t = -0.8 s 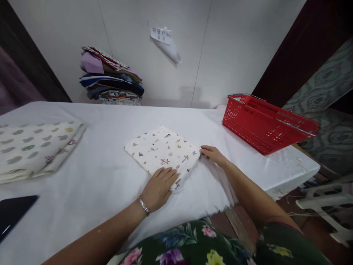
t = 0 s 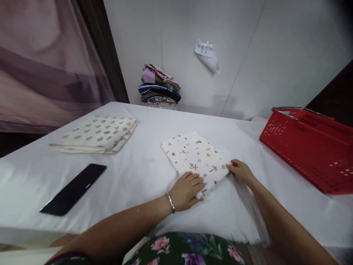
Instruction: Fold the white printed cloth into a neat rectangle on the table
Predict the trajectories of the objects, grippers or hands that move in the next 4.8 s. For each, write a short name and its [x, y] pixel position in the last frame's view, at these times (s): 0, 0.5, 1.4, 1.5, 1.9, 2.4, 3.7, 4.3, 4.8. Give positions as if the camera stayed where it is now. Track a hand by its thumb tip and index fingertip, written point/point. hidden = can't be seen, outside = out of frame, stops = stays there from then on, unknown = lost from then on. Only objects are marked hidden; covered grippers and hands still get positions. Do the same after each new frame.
left hand: [203, 200]/[207, 187] [174, 152]/[173, 145] [165, 142]/[164, 143] [165, 142]/[165, 143] [164, 142]/[164, 144] [165, 141]/[165, 144] [165, 141]/[164, 140] [169, 144]/[167, 140] [169, 145]/[167, 140]
right hand: [228, 165]/[228, 165] [213, 183]/[208, 170] [213, 181]/[209, 170] [212, 174]/[209, 166] [202, 153]/[204, 146] [196, 138]/[198, 138] [214, 164]/[213, 156] [226, 177]/[220, 181] [217, 168]/[214, 178]

